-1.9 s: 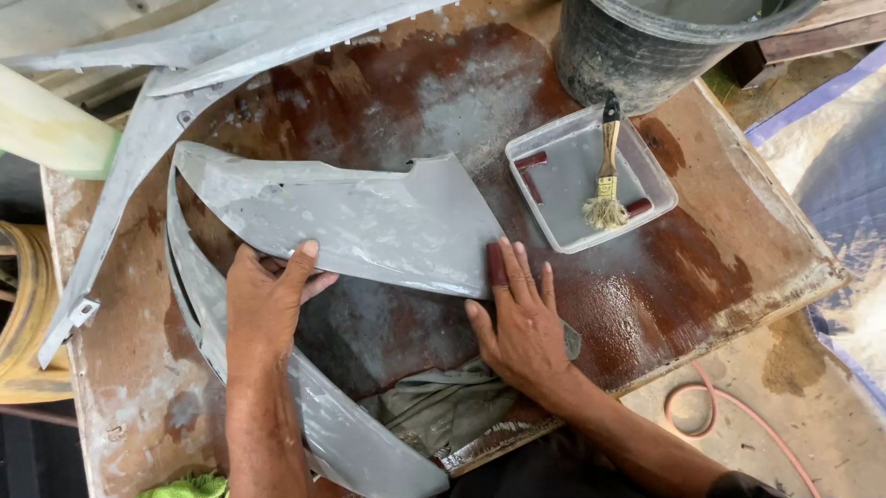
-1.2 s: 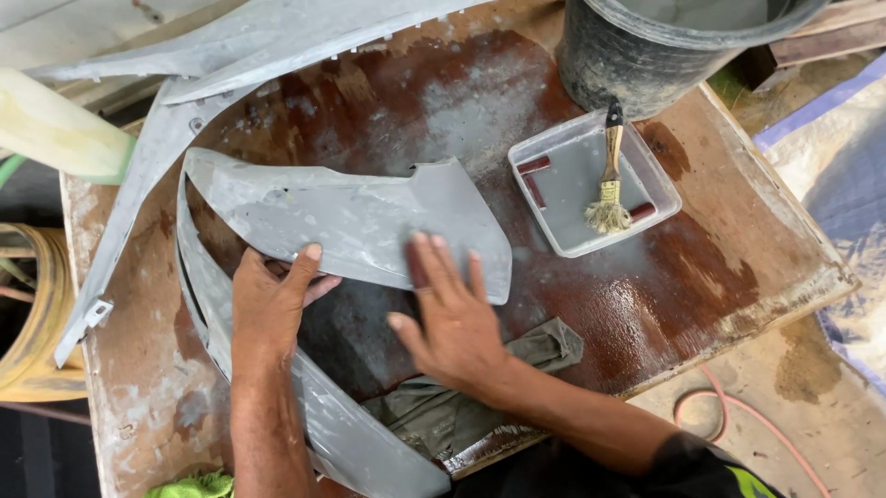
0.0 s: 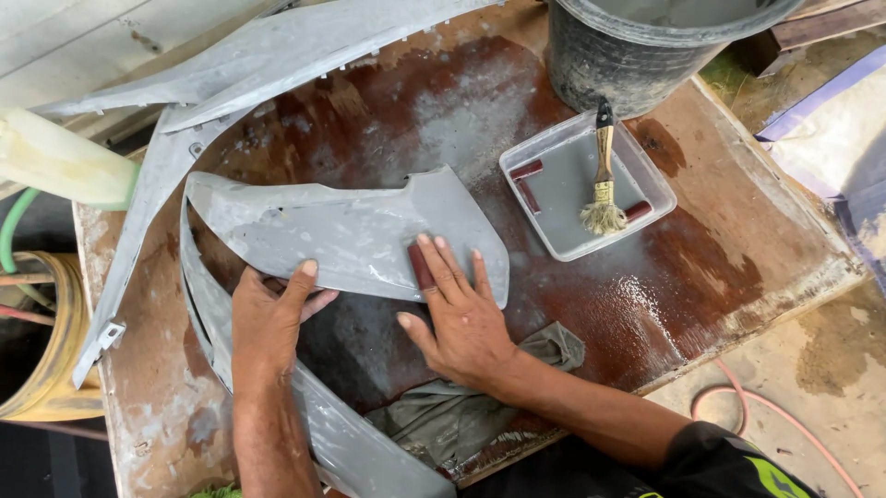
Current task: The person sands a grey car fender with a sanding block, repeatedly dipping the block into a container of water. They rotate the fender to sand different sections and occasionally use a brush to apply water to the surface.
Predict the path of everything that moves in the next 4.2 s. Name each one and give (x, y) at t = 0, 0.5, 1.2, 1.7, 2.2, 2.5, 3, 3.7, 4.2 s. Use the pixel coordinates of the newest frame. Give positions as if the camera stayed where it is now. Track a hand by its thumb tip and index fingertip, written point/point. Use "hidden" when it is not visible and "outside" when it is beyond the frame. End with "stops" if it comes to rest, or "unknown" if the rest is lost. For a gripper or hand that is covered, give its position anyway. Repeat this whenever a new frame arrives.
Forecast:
dark red sanding block: (419, 266) (433, 267) (397, 257) (450, 268) (401, 274) (488, 288) (471, 278) (494, 251) (484, 233)
right hand: (403, 318)/(412, 254) (416, 314)/(430, 259) (383, 311)/(392, 247) (430, 317)/(444, 253) (385, 329)/(394, 263) (471, 333)/(485, 276) (452, 326)/(466, 266) (475, 292)/(491, 239) (471, 272)/(480, 223)

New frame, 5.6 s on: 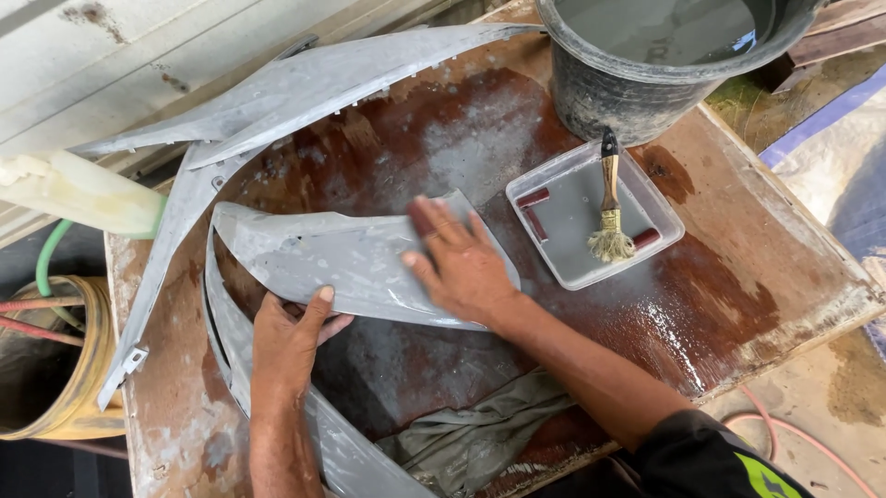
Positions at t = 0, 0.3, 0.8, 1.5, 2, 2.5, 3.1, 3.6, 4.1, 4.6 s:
grey fender panel: (367, 263) (369, 263) (368, 262) (365, 263) (366, 262) (365, 260) (363, 261) (330, 255) (324, 257) (342, 262)
dark red sanding block: (419, 219) (429, 208) (445, 188) (434, 194) (431, 218) (427, 235) (421, 227) (342, 222) (343, 234) (362, 252)
right hand: (410, 257)/(416, 222) (417, 242)/(429, 231) (445, 203)/(446, 205) (444, 213)/(440, 219) (422, 244)/(432, 243) (420, 269)/(431, 260) (409, 258)/(422, 250) (335, 256)/(349, 238) (341, 278)/(356, 260) (352, 301)/(367, 263)

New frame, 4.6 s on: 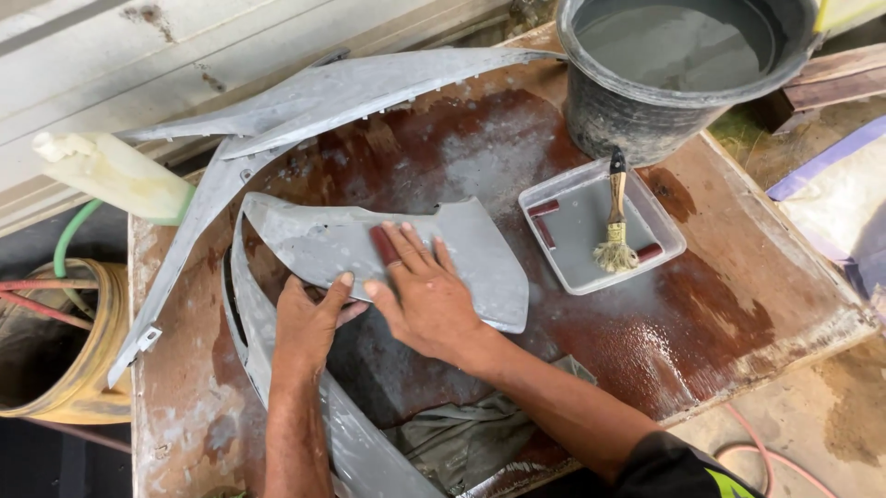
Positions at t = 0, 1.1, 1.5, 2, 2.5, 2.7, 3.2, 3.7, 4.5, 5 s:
grey fender panel: (363, 255) (382, 255) stops
dark red sanding block: (383, 245) (437, 262) (503, 273) (511, 293) (489, 306) (495, 305) (511, 296) (509, 282) (430, 269) (455, 259)
right hand: (371, 289)/(386, 257) (419, 303)/(430, 264) (485, 309)/(500, 263) (492, 335)/(509, 284) (470, 349)/(485, 297) (472, 346)/(492, 291) (486, 335)/(507, 284) (491, 320)/(507, 272) (411, 313)/(424, 262) (432, 298)/(446, 251)

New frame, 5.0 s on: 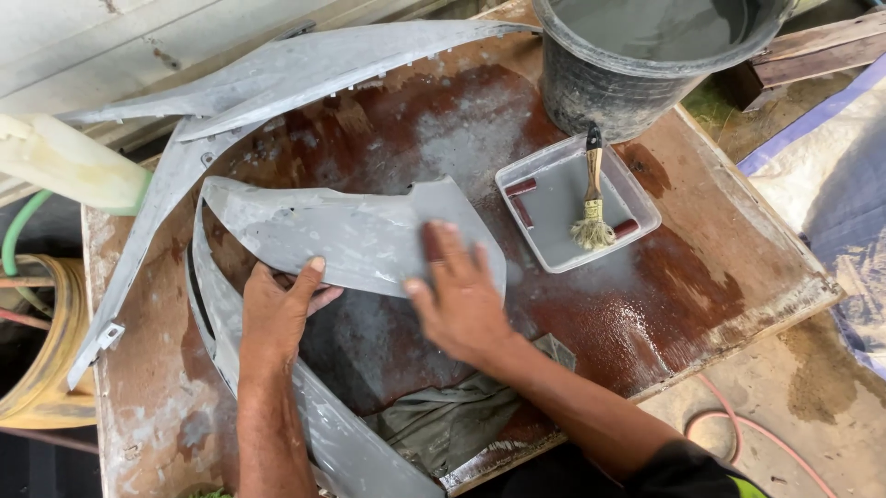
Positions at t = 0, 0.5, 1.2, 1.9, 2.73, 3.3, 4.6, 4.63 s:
dark red sanding block: (432, 242) (464, 225) (386, 208) (441, 192) (415, 205) (475, 217) (551, 187) (552, 187)
left hand: (320, 255)/(299, 258) (319, 253)/(298, 254) (316, 256)/(297, 257) (315, 259)/(294, 259) (315, 258)/(296, 260) (306, 265)/(274, 266) (557, 237)/(539, 229) (556, 236)/(538, 229)
right hand: (409, 283)/(423, 233) (441, 259)/(458, 219) (368, 250)/(386, 216) (419, 214)/(431, 202) (408, 240)/(419, 203) (462, 243)/(472, 244) (555, 225)/(562, 205) (554, 225)/(562, 206)

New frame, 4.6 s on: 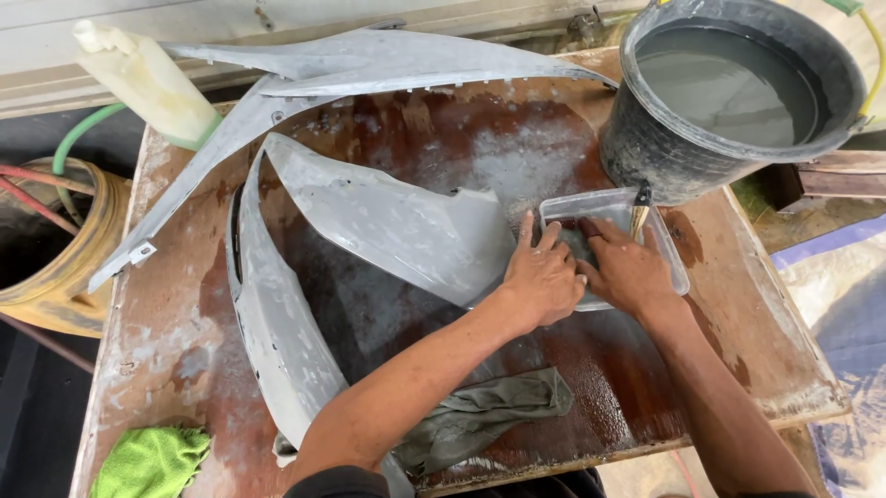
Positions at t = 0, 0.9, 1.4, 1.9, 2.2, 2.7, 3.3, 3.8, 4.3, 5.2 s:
grey fender panel: (393, 225) (395, 223) (394, 226) (397, 223) (392, 229) (388, 231) (407, 262) (402, 291) (410, 283) (384, 267)
dark red sanding block: (586, 228) (433, 230) (521, 267) (499, 236) (408, 170) (407, 169) (429, 198) (451, 253) (468, 270) (422, 284)
left hand: (580, 274)/(563, 263) (369, 184)/(359, 158) (366, 185)/(358, 160) (372, 188)/(355, 161) (386, 227)/(366, 180) (352, 245)/(300, 207) (351, 235)/(314, 198) (366, 231)/(348, 192) (398, 207)/(391, 172) (383, 187)/(385, 167)
right hand: (580, 264)/(591, 249) (403, 269)/(423, 233) (493, 294)/(519, 260) (477, 261)/(495, 238) (392, 201)/(410, 199) (379, 193)/(411, 205) (400, 214)/(408, 214) (424, 279)/(429, 251) (433, 291)/(448, 249) (389, 330)/(393, 299)

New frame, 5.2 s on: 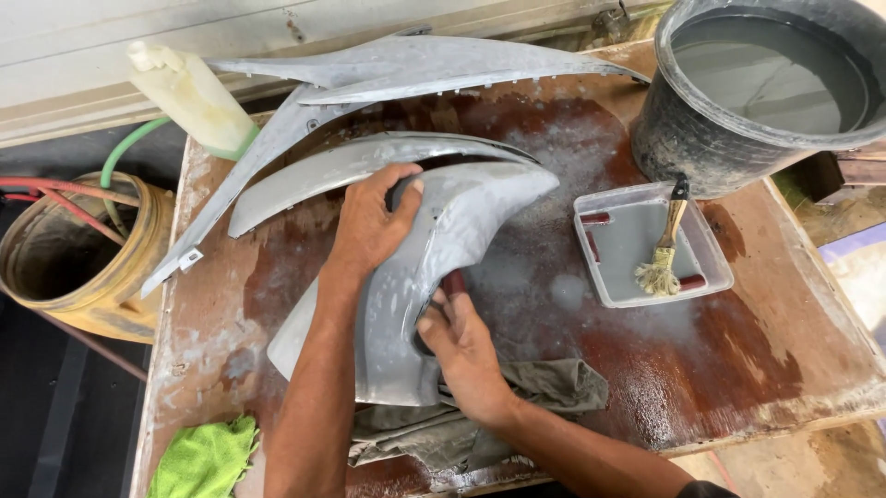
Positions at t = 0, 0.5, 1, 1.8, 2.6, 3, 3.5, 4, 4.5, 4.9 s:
grey fender panel: (411, 270) (408, 285) (401, 288) (399, 288) (391, 291) (391, 291) (391, 291) (411, 287) (416, 281) (446, 282)
dark red sanding block: (453, 285) (452, 302) (451, 289) (449, 290) (705, 214) (693, 199) (755, 185) (649, 185) (587, 149) (563, 203)
wooden-handled paintbrush: (667, 238) (667, 238) (667, 238) (667, 238) (667, 238) (667, 222) (680, 223) (618, 214) (556, 176) (538, 229)
left hand: (415, 190)/(417, 170) (415, 204)/(417, 185) (405, 211)/(400, 183) (418, 241)/(394, 204) (600, 273)/(603, 248) (653, 291)/(626, 278) (627, 288)/(620, 269) (393, 192)/(392, 172) (381, 198)/(381, 249) (438, 187)/(427, 238)
right hand: (422, 330)/(424, 300) (431, 349)/(431, 309) (449, 324)/(432, 294) (449, 317)/(438, 287) (674, 233)/(697, 233) (656, 233)/(685, 226) (683, 216)/(693, 195) (631, 209)/(634, 185) (565, 173)/(561, 164) (535, 235)/(532, 230)

